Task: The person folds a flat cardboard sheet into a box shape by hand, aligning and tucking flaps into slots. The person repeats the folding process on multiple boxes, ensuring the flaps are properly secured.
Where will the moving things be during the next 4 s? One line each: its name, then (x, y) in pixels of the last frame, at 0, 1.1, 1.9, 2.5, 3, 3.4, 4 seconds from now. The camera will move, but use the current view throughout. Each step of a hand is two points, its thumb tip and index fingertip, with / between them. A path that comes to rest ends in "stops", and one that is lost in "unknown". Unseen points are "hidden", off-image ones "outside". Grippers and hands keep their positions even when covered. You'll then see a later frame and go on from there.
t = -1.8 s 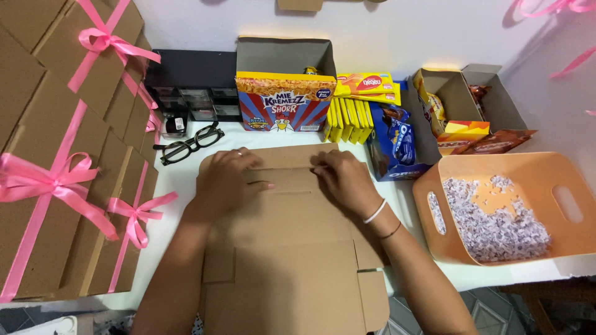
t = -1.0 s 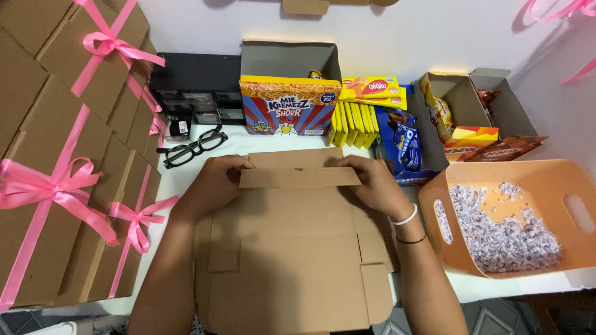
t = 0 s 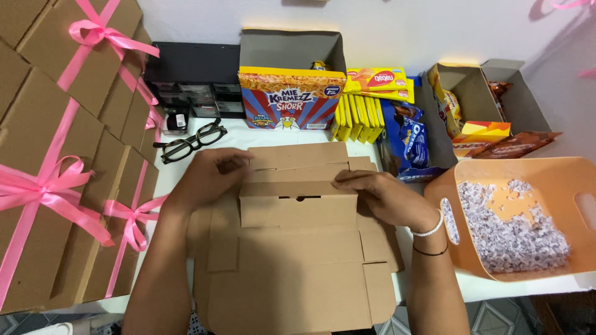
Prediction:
left hand: (247, 174)/(255, 160) (264, 191)/(242, 159) (272, 190)/(251, 151) (275, 199)/(263, 194) (277, 202)/(265, 190) (272, 201)/(263, 193) (290, 248)/(266, 196)
right hand: (361, 192)/(332, 190) (306, 173)/(328, 165) (292, 174)/(300, 163) (318, 206)/(319, 186) (315, 217)/(331, 184) (316, 214)/(328, 187) (320, 243)/(329, 190)

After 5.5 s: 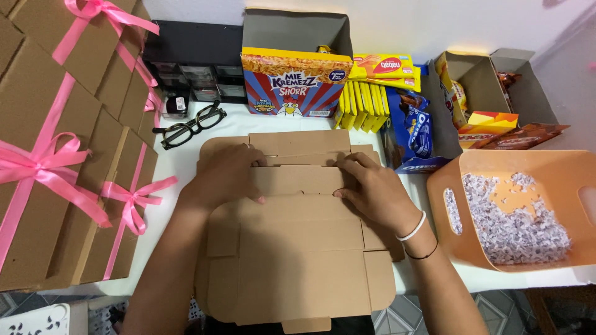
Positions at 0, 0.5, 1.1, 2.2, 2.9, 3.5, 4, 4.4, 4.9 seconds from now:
left hand: (259, 197)/(264, 165) (267, 201)/(266, 166) (295, 167)/(287, 159) (280, 152)/(272, 168) (286, 152)/(276, 176) (287, 154)/(281, 177) (284, 154)/(270, 177) (281, 151)/(270, 182) (275, 153)/(264, 188)
right hand: (339, 190)/(335, 165) (323, 189)/(323, 163) (314, 159)/(320, 169) (300, 143)/(312, 169) (381, 151)/(380, 155) (390, 164)/(388, 172) (511, 158)/(509, 148) (312, 149)/(317, 164) (307, 142)/(320, 169)

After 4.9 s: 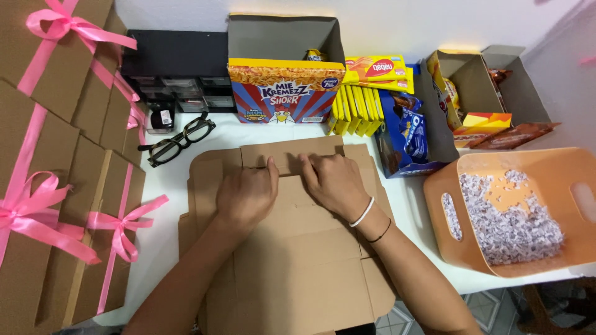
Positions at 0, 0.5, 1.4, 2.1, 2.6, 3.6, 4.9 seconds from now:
flat die-cut cardboard box sheet: (296, 246) (296, 248) (292, 249) (294, 246) (294, 245) (294, 247) (293, 231)
left hand: (270, 164)/(260, 200) (279, 153)/(264, 187) (277, 158)/(268, 181) (291, 161)/(269, 180) (279, 151)/(268, 185) (213, 164)/(232, 147) (300, 194)/(296, 181)
right hand: (303, 152)/(317, 179) (302, 152)/(313, 181) (291, 154)/(304, 179) (302, 151)/(315, 180) (297, 147)/(312, 172) (299, 189)/(297, 169) (325, 163)/(319, 131)

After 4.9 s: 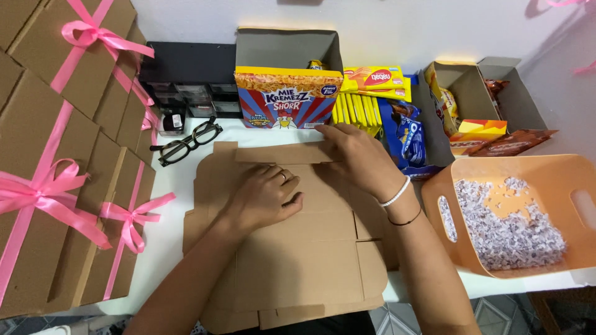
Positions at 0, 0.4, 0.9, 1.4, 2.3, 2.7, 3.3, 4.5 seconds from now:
flat die-cut cardboard box sheet: (292, 229) (294, 229) (295, 221) (290, 213) (296, 234) (301, 236) (293, 234) (292, 209)
left hand: (300, 194)/(296, 182) (305, 209)/(291, 208) (241, 166)/(156, 128) (240, 197)/(235, 182) (303, 174)/(284, 173) (303, 156)/(279, 175) (314, 162)/(290, 175) (272, 115)/(245, 149)
right hand: (323, 164)/(319, 133) (323, 195)/(318, 182) (366, 143)/(349, 133) (344, 145)/(352, 141) (340, 150)/(342, 181) (330, 136)/(344, 164) (319, 141)/(328, 163) (405, 169)/(443, 165)

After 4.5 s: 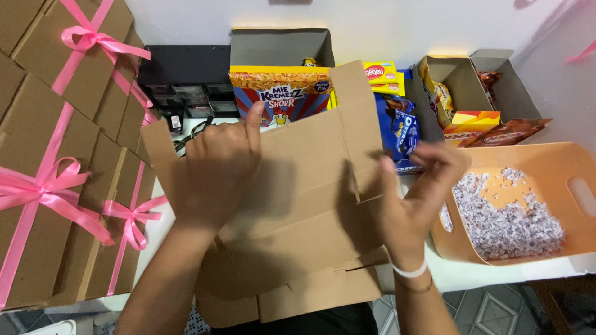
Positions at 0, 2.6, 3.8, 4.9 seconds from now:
flat die-cut cardboard box sheet: (284, 200) (275, 230) (288, 220) (291, 229)
left hand: (261, 109)/(237, 143) outside/(293, 334) (290, 161)/(277, 131) (284, 162)/(276, 166)
right hand: (390, 156)/(426, 151) (295, 132)/(286, 132) (339, 131)/(339, 121) (337, 174)/(345, 141)

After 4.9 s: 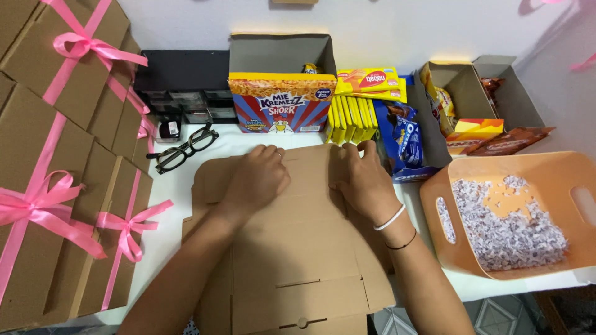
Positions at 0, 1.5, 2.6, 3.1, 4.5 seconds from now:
left hand: (285, 172)/(276, 177) (283, 142)/(273, 151) (283, 143)/(274, 157) (283, 142)/(275, 154) (277, 148)/(269, 152)
right hand: (338, 185)/(346, 152) (287, 149)/(295, 156) (290, 155)/(299, 166) (289, 157)/(297, 167) (287, 160)/(296, 162)

